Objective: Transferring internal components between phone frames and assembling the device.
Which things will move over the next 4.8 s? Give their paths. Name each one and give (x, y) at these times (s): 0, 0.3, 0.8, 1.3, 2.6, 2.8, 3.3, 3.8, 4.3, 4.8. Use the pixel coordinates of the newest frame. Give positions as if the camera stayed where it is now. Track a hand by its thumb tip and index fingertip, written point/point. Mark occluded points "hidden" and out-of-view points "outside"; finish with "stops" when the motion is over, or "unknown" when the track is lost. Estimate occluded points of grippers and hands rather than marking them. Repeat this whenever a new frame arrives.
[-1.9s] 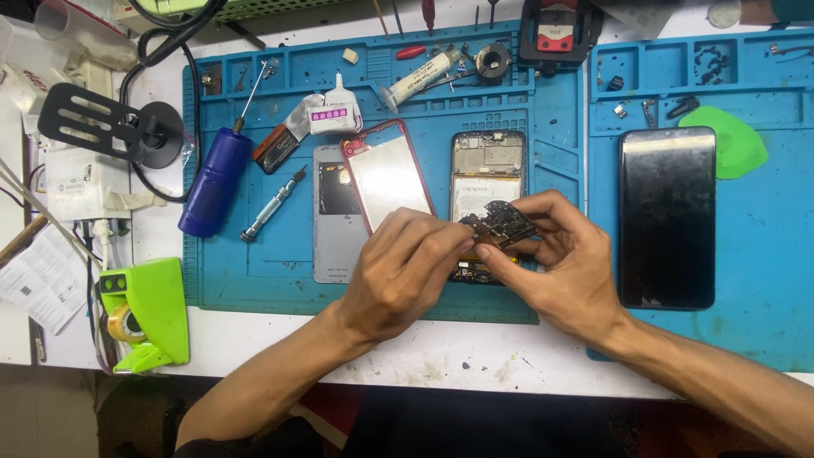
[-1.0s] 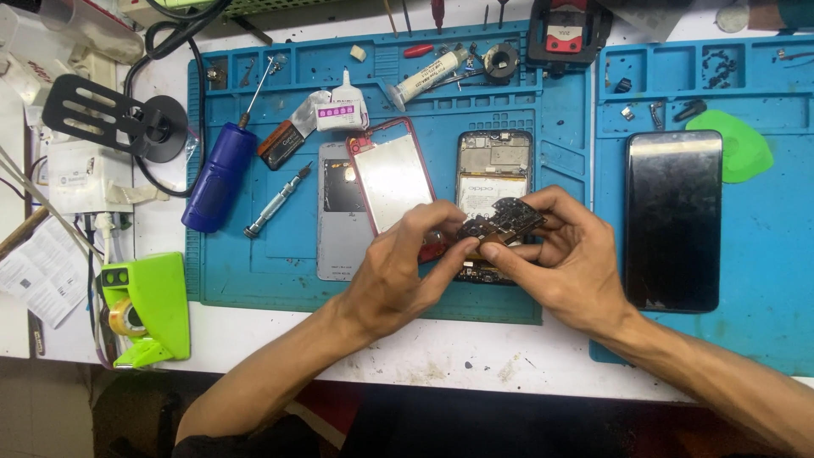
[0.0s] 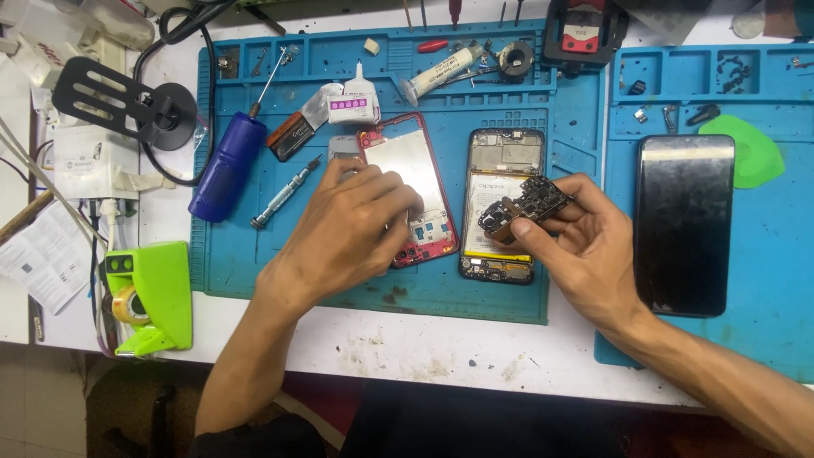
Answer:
black phone motherboard: (524, 206) (524, 207) (523, 207) (524, 205) (546, 145) (540, 140) (525, 147) (515, 146) stops
red phone mid-frame: (411, 182) (411, 182) (408, 187) (374, 128) (407, 245) stops
left hand: (402, 214)/(415, 217) (385, 217)/(395, 211) (404, 270)/(395, 254) (337, 156)/(331, 153) (412, 172)/(411, 148) (442, 174)/(446, 129) (445, 168)/(457, 129) (479, 148)/(490, 124) stops
right hand: (521, 221)/(530, 196) (520, 221)/(529, 197) (520, 226)/(531, 204) (523, 222)/(534, 205) (576, 153)/(597, 141) (560, 157)/(585, 141) (559, 154)/(561, 128) (562, 153)/(554, 128) (555, 156)/(549, 132) (552, 156)/(550, 134)

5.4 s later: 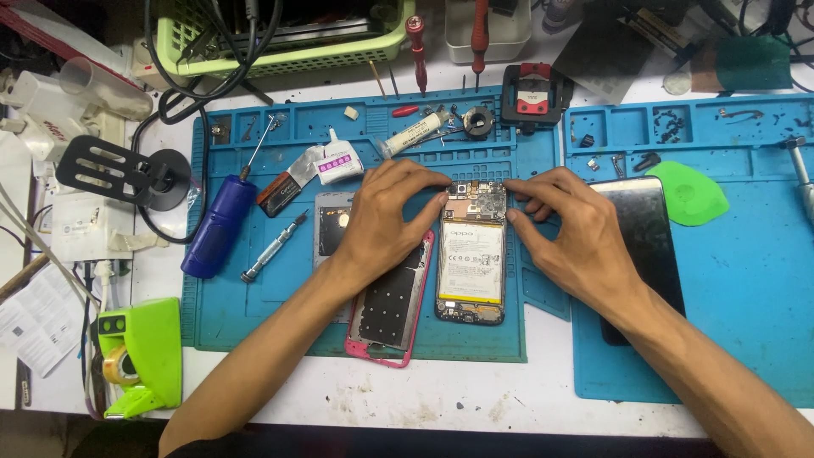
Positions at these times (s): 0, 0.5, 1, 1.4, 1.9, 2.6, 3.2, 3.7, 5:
left hand: (444, 194)/(451, 183) (445, 197)/(451, 184) (444, 203)/(451, 180) (430, 201)/(452, 179) (430, 207)/(451, 179) (444, 204)/(453, 180) (427, 206)/(448, 180) (423, 206)/(444, 197) (428, 219)/(433, 219)
right hand: (512, 209)/(509, 186) (514, 205)/(509, 183) (513, 211)/(506, 183) (509, 218)/(502, 189) (509, 222)/(502, 187) (507, 220)/(503, 190) (506, 221)/(502, 191) (504, 223)/(499, 212) (488, 243)/(491, 234)

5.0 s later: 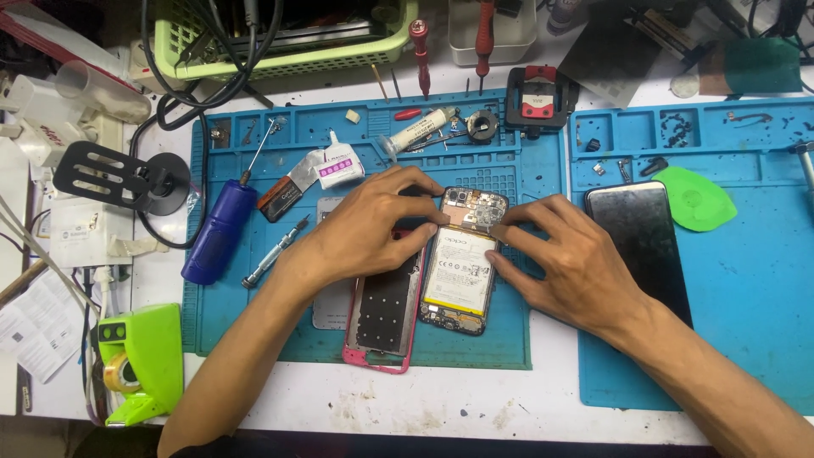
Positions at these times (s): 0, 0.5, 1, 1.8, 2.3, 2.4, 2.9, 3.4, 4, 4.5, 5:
red phone mid-frame: (385, 299) (385, 299) (385, 299) (383, 301) (384, 302) (383, 301) (396, 301) (416, 274) (415, 265) (416, 262) (450, 260)
left hand: (433, 227)/(438, 227) (433, 226)/(438, 226) (426, 219)/(441, 218) (405, 287)/(391, 225) (415, 293)/(387, 224) (412, 294)/(386, 217) (403, 240)/(404, 229) (429, 191)/(438, 202) (418, 187)/(426, 193) (418, 182)/(423, 188) (448, 189)/(456, 185)
right hand: (494, 251)/(497, 242) (493, 253)/(497, 244) (491, 252)/(491, 235) (488, 263)/(499, 241) (489, 264)/(496, 229) (487, 262)/(497, 239) (488, 261)/(500, 226) (485, 255)/(485, 186) (479, 253)/(475, 190) (478, 252)/(474, 190) (515, 238)/(502, 183)

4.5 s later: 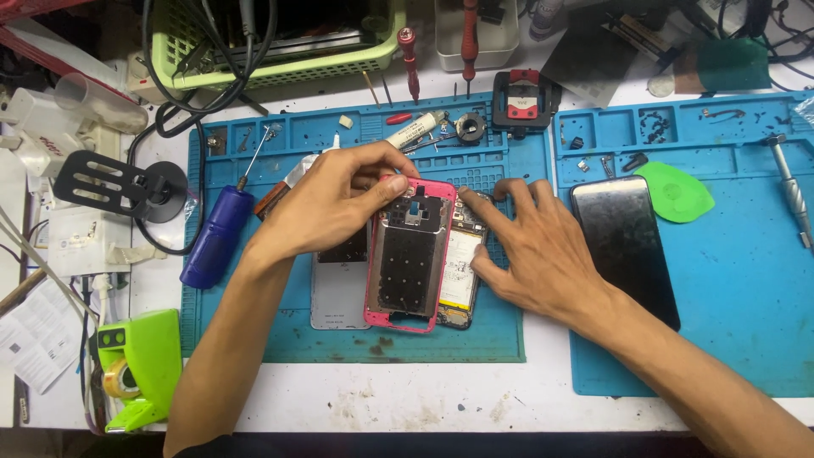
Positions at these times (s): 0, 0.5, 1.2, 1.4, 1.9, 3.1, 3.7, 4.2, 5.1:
red phone mid-frame: (410, 257) (443, 256) (446, 259) (448, 259) (447, 259) (449, 291) (454, 307) (456, 313) (458, 303)
opened phone body with battery and screen: (460, 261) (460, 261) (460, 261) (447, 265) (446, 265) (450, 297) (451, 319) (453, 320) (456, 309)
left hand: (409, 180)/(415, 186) (439, 187)/(446, 183) (452, 187)/(458, 186) (452, 193)/(453, 184) (449, 193)/(445, 183) (441, 220)/(445, 214) (440, 245)/(455, 246) (434, 246)/(452, 257) (437, 245)/(430, 277)
right hand: (470, 248)/(465, 188) (505, 232)/(491, 180) (470, 274)/(483, 183) (475, 270)/(482, 181) (466, 281)/(478, 190) (469, 301)/(472, 201) (490, 253)/(476, 240) (495, 260)/(476, 250) (495, 238)/(476, 235)

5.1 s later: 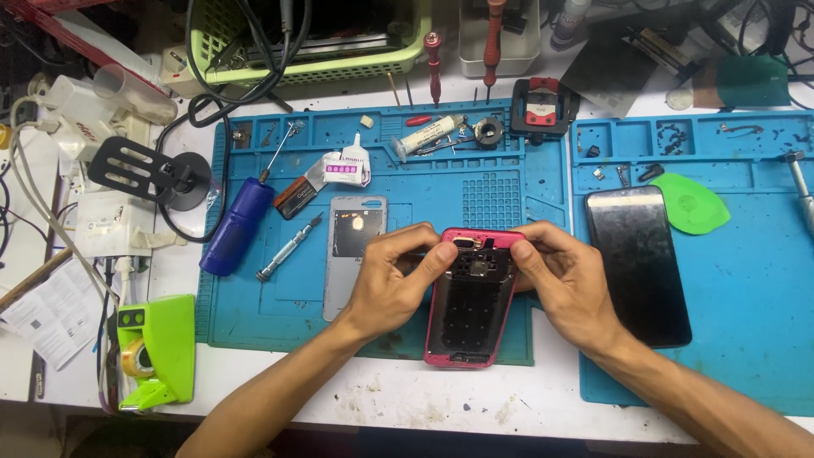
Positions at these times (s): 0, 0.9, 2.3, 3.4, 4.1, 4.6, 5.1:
red phone mid-frame: (472, 299) (515, 334) (491, 289) (500, 317) (482, 323) (487, 314) (469, 303)
opened phone body with battery and screen: (472, 300) (517, 334) (491, 284) (491, 296) (475, 297) (477, 295) (469, 295)
left hand: (453, 242)/(445, 273) (490, 334)/(490, 322) (455, 276)/(457, 279) (477, 336)/(465, 295) (461, 327)/(457, 311) (454, 319)/(451, 303) (451, 314)/(442, 295)
right hand: (510, 239)/(490, 236) (486, 265)/(478, 301) (510, 301)/(506, 278) (499, 326)/(521, 301) (500, 330)/(504, 312) (493, 334)/(504, 288) (481, 311)/(479, 284)

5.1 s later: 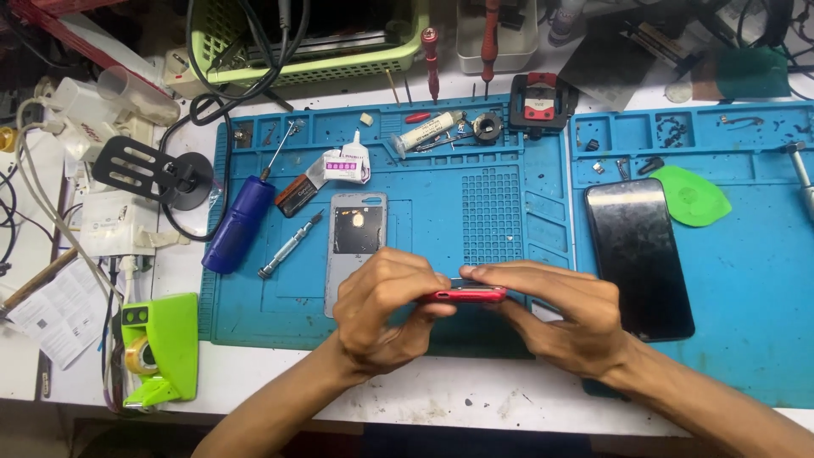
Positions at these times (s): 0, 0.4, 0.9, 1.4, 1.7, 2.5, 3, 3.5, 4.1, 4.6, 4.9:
red phone mid-frame: (468, 294) (470, 290) (467, 268) (467, 252) (475, 263) (484, 266) (465, 230) (486, 228) (483, 246) (513, 255) (517, 262)
opened phone body with battery and screen: (468, 286) (470, 291) (467, 272) (467, 260) (475, 268) (484, 270) (467, 250) (473, 266) (465, 303) (477, 281) (482, 266)
left hand: (449, 304)/(441, 285) (463, 300)/(455, 275) (432, 258)/(442, 258) (442, 253)/(434, 239) (465, 267)/(459, 254) (458, 269)/(452, 258) (428, 240)/(434, 234) (450, 254)/(449, 250) (450, 264)/(457, 247) (445, 242)/(438, 231) (472, 270)/(455, 228)
right hand: (481, 303)/(478, 275) (485, 293)/(476, 267) (480, 285)/(488, 269) (482, 272)/(493, 250) (480, 283)/(491, 260) (497, 282)/(503, 257) (509, 257)/(509, 234) (503, 264)/(501, 241) (505, 264)/(490, 239) (518, 262)/(469, 238) (521, 241)/(481, 214)

